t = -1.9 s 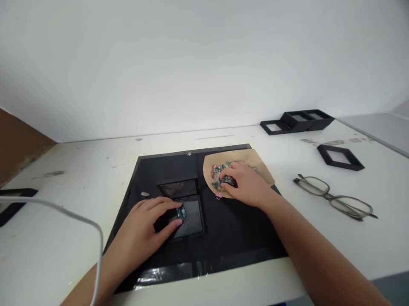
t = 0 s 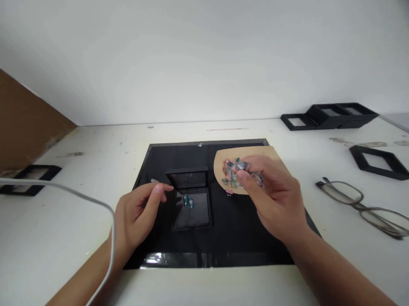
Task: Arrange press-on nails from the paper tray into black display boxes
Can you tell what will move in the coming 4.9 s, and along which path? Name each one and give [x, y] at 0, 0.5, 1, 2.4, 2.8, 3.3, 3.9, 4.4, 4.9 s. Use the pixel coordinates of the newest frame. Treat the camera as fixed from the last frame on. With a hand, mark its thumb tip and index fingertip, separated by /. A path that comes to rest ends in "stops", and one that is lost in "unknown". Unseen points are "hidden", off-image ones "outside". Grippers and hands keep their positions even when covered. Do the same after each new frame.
silvery blue press-on nail: [240, 167] [193, 219] [193, 221] [175, 215] [186, 229] [190, 231] [195, 223] [206, 208] [200, 203]
left hand: [162, 187]/[169, 191] [189, 229]/[188, 204] [193, 229]/[190, 226] [182, 220]/[180, 204] [187, 221]/[191, 189] [191, 220]/[196, 191] [196, 218]/[196, 185] [172, 206]/[184, 195] [183, 201]/[183, 202]
right hand: [241, 173]/[238, 180] [199, 222]/[197, 228] [199, 224]/[196, 233] [203, 219]/[189, 216] [190, 242]/[188, 217] [191, 237]/[189, 221] [198, 229]/[192, 215] [209, 214]/[205, 203] [203, 207]/[200, 191]

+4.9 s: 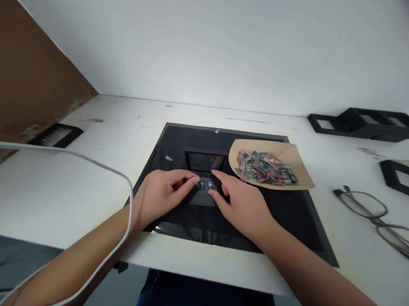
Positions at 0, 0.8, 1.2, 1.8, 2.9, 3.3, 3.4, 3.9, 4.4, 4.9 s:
silvery blue press-on nail: [210, 185] [207, 183] [207, 185] [208, 190] [211, 190] [203, 193] [204, 194] [199, 197] [209, 188] [209, 183]
left hand: [197, 180]/[195, 182] [191, 180]/[187, 172] [193, 182]/[188, 173] [192, 181]/[190, 172] [195, 185]/[195, 176] [195, 186]/[196, 177] [195, 186]/[195, 177] [195, 187]/[195, 178] [198, 188]/[196, 178] [197, 189]/[197, 178]
right hand: [213, 190]/[211, 174] [212, 188]/[209, 174] [213, 186]/[208, 184] [215, 193]/[205, 186] [221, 196]/[214, 194] [208, 199]/[205, 189] [205, 200]/[204, 189] [200, 200]/[200, 194] [214, 191]/[211, 189] [216, 183]/[207, 179]

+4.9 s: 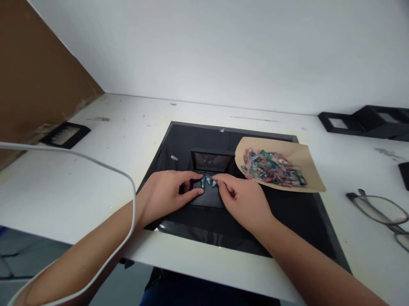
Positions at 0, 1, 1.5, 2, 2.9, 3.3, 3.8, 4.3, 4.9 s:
silvery blue press-on nail: [213, 183] [209, 183] [209, 184] [208, 186] [205, 189] [215, 195] [214, 187] [216, 190] [213, 182]
left hand: [202, 189]/[201, 178] [199, 186]/[201, 174] [201, 187]/[202, 172] [203, 189]/[201, 178] [199, 183]/[192, 184] [199, 181]/[192, 183] [203, 182]/[198, 184] [203, 190]/[205, 172] [203, 190]/[205, 177]
right hand: [222, 183]/[211, 179] [216, 185]/[211, 180] [216, 186]/[210, 181] [211, 191]/[209, 180] [211, 195]/[205, 189] [221, 194]/[213, 196] [221, 182]/[216, 174] [218, 196]/[214, 184] [213, 186]/[211, 176]

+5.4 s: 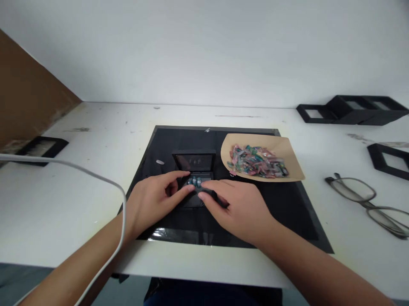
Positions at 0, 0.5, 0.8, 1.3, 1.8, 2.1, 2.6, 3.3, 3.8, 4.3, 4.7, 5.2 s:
left hand: [192, 185]/[188, 175] [186, 182]/[188, 178] [182, 185]/[187, 180] [183, 187]/[189, 180] [188, 188]/[191, 181] [190, 191]/[191, 183] [189, 189]/[191, 183] [188, 188]/[190, 182] [188, 187]/[190, 181] [188, 188]/[191, 182] [190, 190]/[191, 183] [190, 190]/[191, 184]
right hand: [204, 193]/[202, 185] [260, 159]/[256, 154] [258, 162]/[254, 156] [259, 162]/[256, 160] [251, 163]/[250, 156] [252, 162]/[247, 160] [256, 154]/[251, 155] [264, 149]/[263, 151] [244, 163]/[237, 155] [251, 156]/[248, 157] [247, 164]/[245, 161] [247, 165]/[239, 160]

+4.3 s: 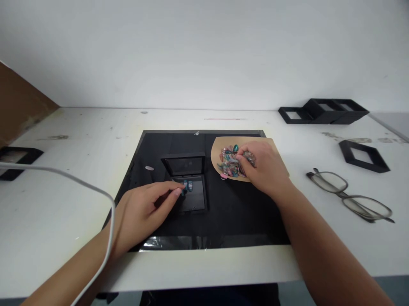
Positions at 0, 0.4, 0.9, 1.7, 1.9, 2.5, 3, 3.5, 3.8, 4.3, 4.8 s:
right hand: [240, 157]/[237, 158] [237, 165]/[234, 162] [237, 165]/[229, 162] [245, 152]/[240, 152] [243, 165]/[242, 165] [241, 170]/[235, 168] [245, 160]/[237, 161] [248, 157]/[237, 155] [237, 169]/[229, 166] [241, 161]/[233, 160] [248, 152]/[237, 149]

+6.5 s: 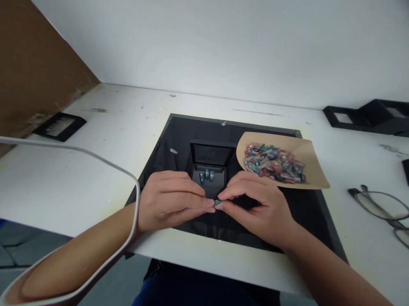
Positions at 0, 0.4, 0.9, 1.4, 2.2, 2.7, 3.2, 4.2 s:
green-teal shimmer press-on nail: [218, 202] [215, 206] [215, 202] [230, 204] [230, 198] [216, 203] [216, 205] [212, 218]
left hand: [211, 208]/[212, 207] [214, 212]/[215, 202] [211, 199]/[213, 197] [193, 179]/[194, 176] [208, 202]/[206, 206] [217, 224]/[198, 197] [216, 211]/[218, 195] [217, 232]/[215, 210]
right hand: [218, 201]/[220, 202] [215, 203]/[218, 205] [213, 208]/[215, 210] [234, 193]/[236, 189] [229, 201]/[236, 211] [216, 203]/[218, 205] [217, 202]/[217, 203] [206, 228]/[214, 223]

